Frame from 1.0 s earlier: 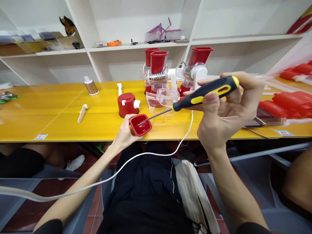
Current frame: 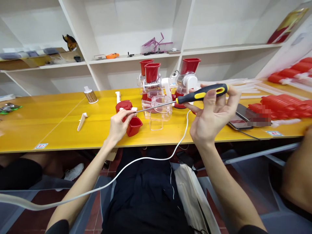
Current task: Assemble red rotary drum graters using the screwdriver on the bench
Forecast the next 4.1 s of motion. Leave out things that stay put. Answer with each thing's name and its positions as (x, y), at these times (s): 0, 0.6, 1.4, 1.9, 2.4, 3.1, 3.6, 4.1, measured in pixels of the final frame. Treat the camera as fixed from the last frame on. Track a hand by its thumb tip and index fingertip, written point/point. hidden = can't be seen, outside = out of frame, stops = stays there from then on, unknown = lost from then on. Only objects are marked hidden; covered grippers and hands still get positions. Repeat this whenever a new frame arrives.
black and yellow screwdriver: (190, 98) (213, 96) hidden hidden hidden (190, 93) (188, 93) (185, 93)
small black screw: (135, 112) (125, 109) (125, 110) (123, 113) (117, 106) (115, 104) (120, 104) (124, 105)
left hand: (134, 113)/(135, 112) (126, 99)/(125, 111) (124, 100)/(125, 111) (124, 99)/(125, 113) (117, 97)/(119, 110) (111, 100)/(117, 106) (118, 103)/(121, 106) (122, 104)/(126, 104)
right hand: (218, 88)/(223, 89) (263, 87)/(252, 91) unknown

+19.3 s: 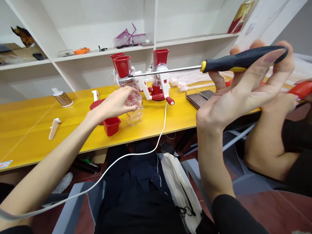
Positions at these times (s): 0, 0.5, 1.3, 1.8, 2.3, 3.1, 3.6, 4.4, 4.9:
black and yellow screwdriver: (224, 64) (222, 64) (214, 66) (211, 66) (176, 79) (125, 112) (147, 93) (160, 85) (160, 85)
red hollow food pusher: (112, 125) (112, 125) (112, 125) (112, 125) (111, 125) (114, 132) (110, 123) (108, 126) (108, 126)
small black screw: (131, 76) (131, 77) (127, 82) (128, 83) (112, 111) (110, 114) (109, 116) (103, 105) (96, 109)
left hand: (136, 107)/(138, 93) (132, 109)/(136, 98) (130, 110)/(135, 98) (127, 104)/(129, 95) (118, 131)/(106, 117) (118, 136)/(108, 124) (116, 131)/(104, 115) (100, 106)/(102, 106) (96, 107)/(103, 112)
right hand: (268, 65)/(287, 35) (262, 73)/(275, 43) (255, 58)/(260, 44) (247, 63)/(259, 49) (200, 67)/(209, 57) (127, 117)/(128, 96) (160, 87)/(166, 73) (185, 74)/(187, 73) (187, 74)/(190, 70)

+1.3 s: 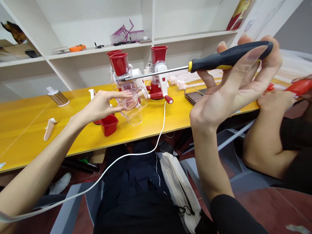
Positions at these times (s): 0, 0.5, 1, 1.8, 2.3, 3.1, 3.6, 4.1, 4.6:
black and yellow screwdriver: (214, 62) (211, 62) (175, 76) (121, 112) (145, 91) (158, 82) (158, 83) (154, 86) (153, 83)
red hollow food pusher: (109, 124) (109, 124) (109, 125) (111, 132) (107, 123) (104, 126) stops
small black screw: (123, 80) (124, 81) (108, 111) (106, 114) (104, 116) (98, 104) (90, 108) (89, 110) (88, 105)
left hand: (128, 109)/(132, 97) (124, 103)/(126, 93) (116, 131)/(103, 117) (116, 136)/(105, 124) (114, 131)/(101, 114) (96, 106)/(98, 106) (91, 107)/(99, 111) (92, 102)/(99, 113) (92, 97)/(98, 106)
right hand: (259, 52)/(264, 37) (250, 58)/(263, 43) (200, 62)/(210, 51) (123, 117)/(124, 94) (157, 84)/(164, 70) (184, 71)/(186, 70) (186, 70)/(189, 67) (177, 77)/(185, 67) (175, 73)/(184, 69)

